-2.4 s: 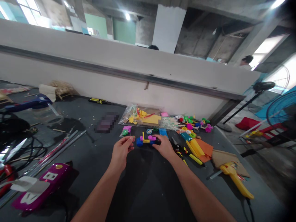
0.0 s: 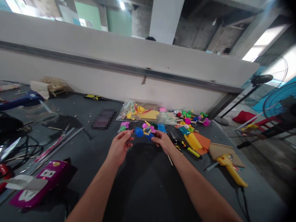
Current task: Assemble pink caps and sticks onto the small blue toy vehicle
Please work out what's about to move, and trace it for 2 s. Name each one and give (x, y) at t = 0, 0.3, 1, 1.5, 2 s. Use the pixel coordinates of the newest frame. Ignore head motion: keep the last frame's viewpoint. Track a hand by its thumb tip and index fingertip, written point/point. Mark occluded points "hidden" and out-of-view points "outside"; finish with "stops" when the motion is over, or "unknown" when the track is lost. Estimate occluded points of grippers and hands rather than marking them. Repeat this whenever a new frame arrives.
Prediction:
left hand: (132, 132)/(132, 133) (135, 134)/(134, 135) (132, 131)/(134, 132) (133, 133)/(133, 132) (136, 134)/(138, 136)
right hand: (151, 138)/(150, 132) (154, 134)/(153, 132) (156, 133)/(154, 132) (157, 135)/(156, 129) (156, 138)/(154, 127)

